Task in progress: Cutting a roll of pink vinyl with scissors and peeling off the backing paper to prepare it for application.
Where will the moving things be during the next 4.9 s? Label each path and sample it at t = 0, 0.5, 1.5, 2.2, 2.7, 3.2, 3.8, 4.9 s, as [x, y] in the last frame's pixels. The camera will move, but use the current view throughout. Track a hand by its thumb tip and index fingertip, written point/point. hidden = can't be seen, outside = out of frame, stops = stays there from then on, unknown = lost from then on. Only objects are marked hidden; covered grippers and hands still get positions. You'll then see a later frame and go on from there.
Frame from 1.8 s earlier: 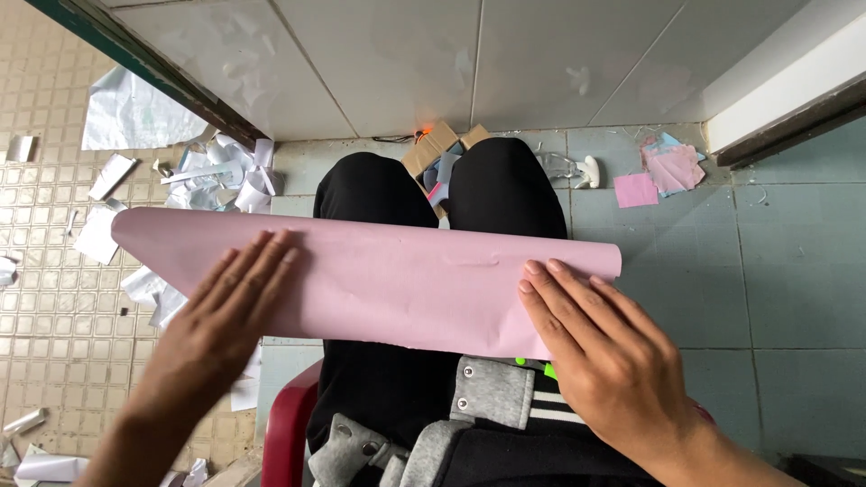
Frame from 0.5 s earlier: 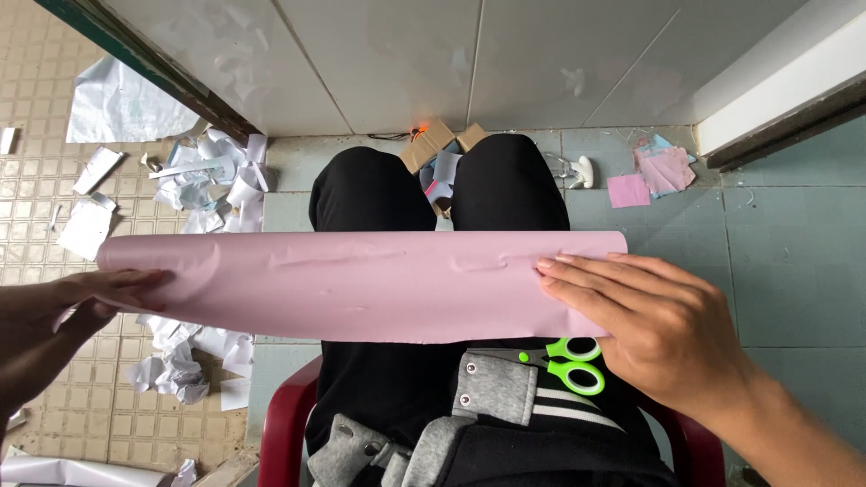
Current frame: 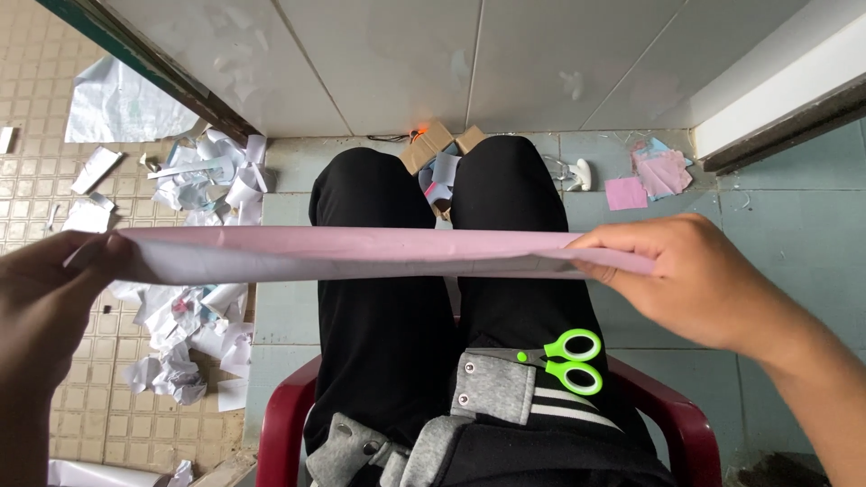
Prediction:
pink vinyl roll with white backing: [379, 253] [376, 248] [378, 258] [355, 227] [357, 252] [344, 266] [354, 265] [352, 264]
left hand: [126, 242]/[136, 243] [157, 217]/[151, 206] [243, 264]/[265, 192] [509, 262]/[443, 255] [495, 244]/[441, 217] [489, 250]/[455, 232] [493, 254]/[485, 245] [490, 261]/[479, 248]
right hand: [588, 267]/[567, 262] [570, 250]/[572, 274] [575, 262]/[590, 246] [577, 266]/[598, 284] [574, 268]/[613, 248] [527, 315]/[526, 292] [524, 314]/[531, 302] [539, 285]/[538, 290]

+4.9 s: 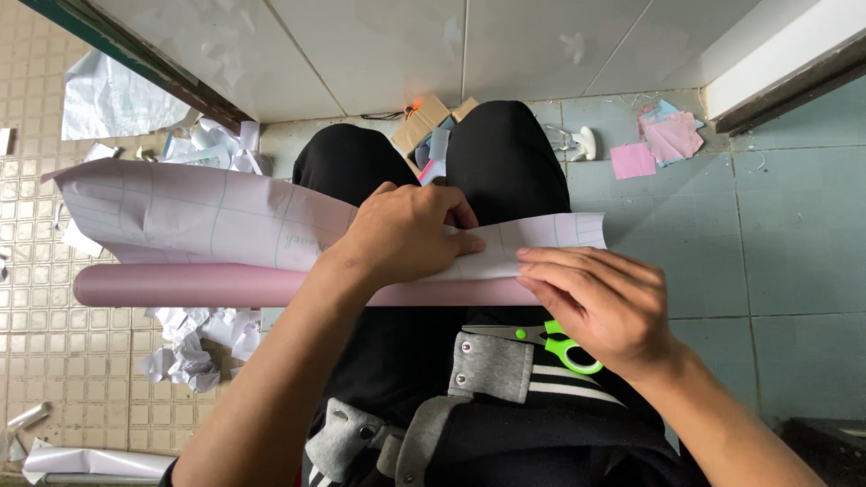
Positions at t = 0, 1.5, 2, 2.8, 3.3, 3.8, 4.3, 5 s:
pink vinyl roll with white backing: [332, 254] [339, 253] [340, 255] [341, 253] [341, 252] [338, 252] [342, 252] [352, 282]
left hand: [478, 244]/[467, 231] [498, 277]/[498, 273] [501, 273]/[500, 273] [504, 284]/[510, 280] [506, 285]/[512, 281] [504, 287]/[505, 286] [505, 292]/[506, 284] [519, 323]/[532, 311]
right hand: [524, 268]/[523, 274] [532, 281]/[566, 235] [543, 284]/[575, 249] [609, 269]/[618, 249] [610, 280]/[624, 253] [607, 282]/[627, 255] [535, 294]/[535, 283] [585, 313]/[592, 298]

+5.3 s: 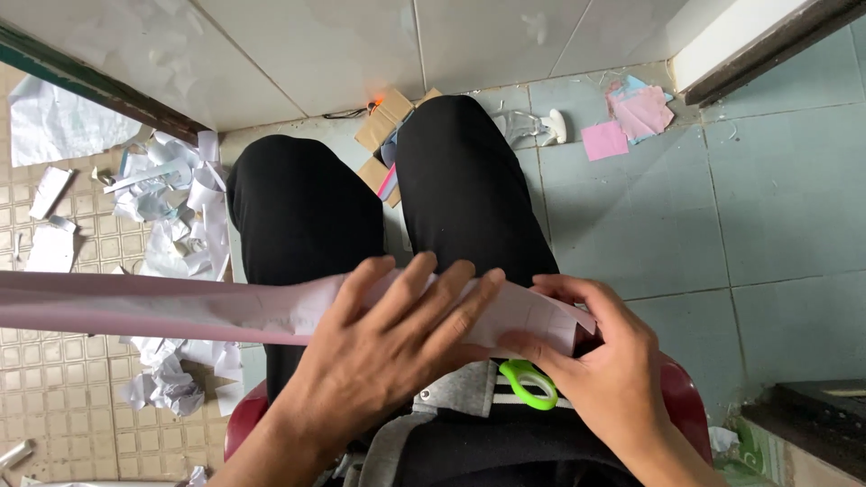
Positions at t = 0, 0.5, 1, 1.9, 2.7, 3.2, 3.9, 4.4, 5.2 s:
pink vinyl roll with white backing: [291, 311] [294, 315] [282, 285] [264, 264] [263, 269] [299, 285] [288, 327] [296, 317] [301, 322]
left hand: [491, 340]/[495, 271] [457, 352]/[482, 270] [450, 344]/[466, 284] [417, 281]/[427, 290] [395, 279]/[398, 294] [342, 299]/[348, 255] [329, 363]/[324, 291] [328, 347]/[330, 266] [336, 326]/[328, 257]
right hand: [505, 342]/[537, 285] [509, 359]/[540, 302] [471, 345]/[485, 317] [477, 293]/[477, 288] [469, 288]/[470, 299] [469, 301]/[472, 307] [454, 356]/[470, 355] [430, 412]/[406, 327] [410, 411]/[414, 318]

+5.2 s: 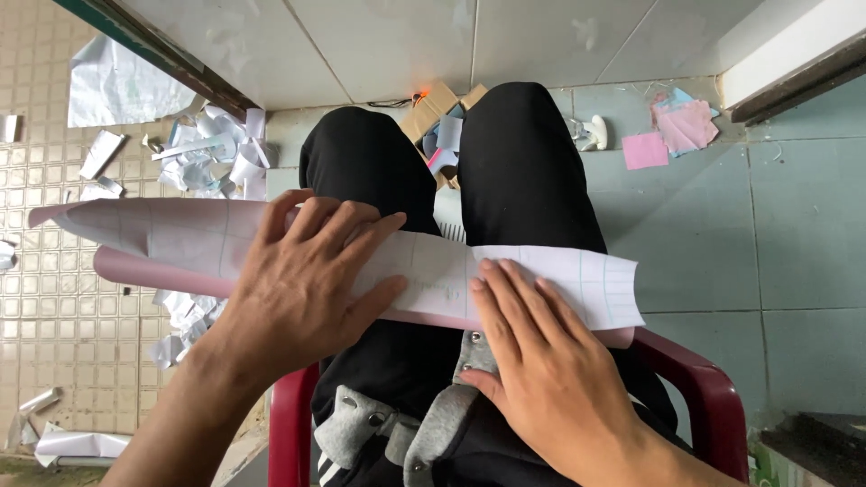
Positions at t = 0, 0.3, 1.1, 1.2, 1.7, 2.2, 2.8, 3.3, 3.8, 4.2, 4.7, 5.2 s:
pink vinyl roll with white backing: [368, 275] [367, 283] [364, 295] [366, 295] [344, 290] [358, 297] [351, 291] [354, 280] [341, 261] [347, 260] [359, 264] [361, 271]
left hand: [402, 280]/[399, 215] [398, 263]/[390, 236] [394, 256]/[377, 249] [404, 260]/[394, 254] [490, 328]/[459, 274] [414, 318]/[386, 222] [410, 316]/[437, 310] [455, 323]/[462, 308] [465, 280]/[467, 286] [425, 277]/[434, 282] [342, 268]/[362, 267] [333, 281]/[358, 263]
right hand: [458, 373]/[475, 281] [477, 386]/[492, 305] [513, 331]/[514, 308] [514, 326]/[510, 310] [514, 320]/[512, 304] [512, 322]/[508, 307] [499, 322]/[503, 309] [517, 294]/[508, 303] [520, 269]/[507, 283] [516, 273]/[503, 281] [502, 278]/[502, 285] [504, 284]/[501, 292]

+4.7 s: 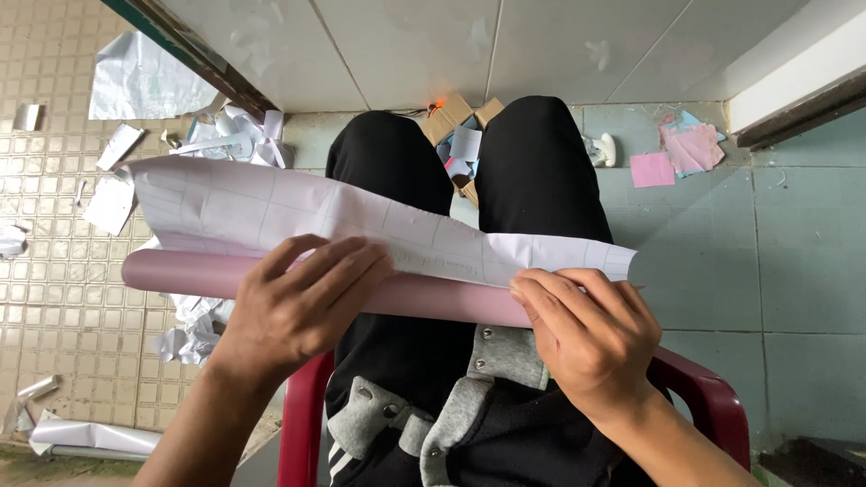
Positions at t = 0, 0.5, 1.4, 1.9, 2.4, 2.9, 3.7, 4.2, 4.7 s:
pink vinyl roll with white backing: [386, 257] [386, 265] [407, 284] [405, 292] [408, 297] [411, 303] [408, 300] [399, 293] [400, 192]
left hand: [369, 261]/[388, 260] [355, 275]/[383, 257] [378, 285]/[400, 272] [271, 288]/[302, 267] [178, 292]/[204, 273] [168, 340]/[195, 297] [256, 296]/[237, 250] [199, 293]/[181, 273] [130, 225]/[91, 198]
right hand: [520, 278]/[519, 284] [522, 284]/[518, 291] [431, 284]/[421, 297] [419, 302]/[422, 316] [418, 313]/[423, 324] [418, 328]/[418, 331] [417, 362]/[430, 294] [558, 392]/[619, 280] [688, 280]/[701, 229]

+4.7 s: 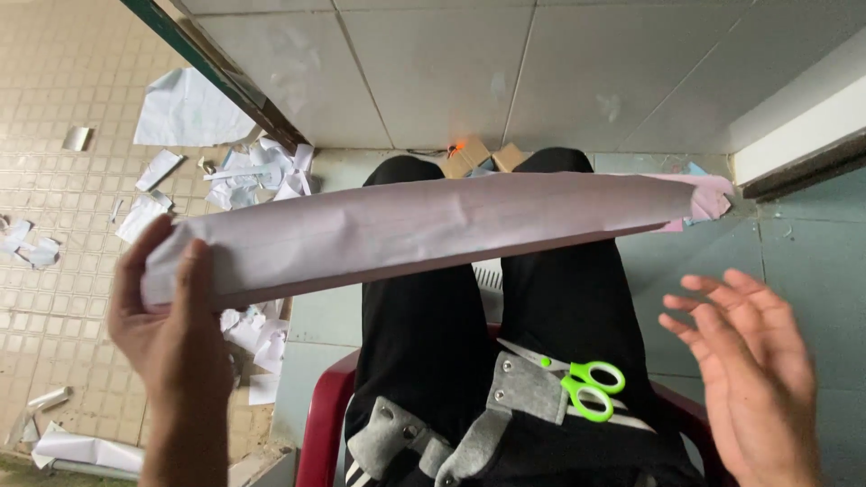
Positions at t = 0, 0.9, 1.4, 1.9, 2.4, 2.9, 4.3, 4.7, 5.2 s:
pink vinyl roll with white backing: [433, 230] [718, 206] [713, 219] [709, 232] [778, 225] [769, 232] hidden hidden hidden
green-handled scissors: [571, 377] [571, 377] [571, 377] [571, 377] [571, 377] [571, 377] [571, 377] [571, 377] [492, 342]
small white square of backed vinyl: [482, 185] [482, 185] [485, 185] [526, 27] [544, 247] [533, 268] [477, 213] stops
left hand: [203, 247]/[173, 223] [448, 142]/[443, 145] [478, 192]/[467, 186] [507, 28]/[496, 25] [536, 209]/[537, 195] [525, 230]/[520, 214] [473, 199]/[463, 192] [503, 320]/[502, 321] [489, 318]/[488, 320]
right hand: [697, 324]/[708, 278] [670, 200]/[692, 197] unknown

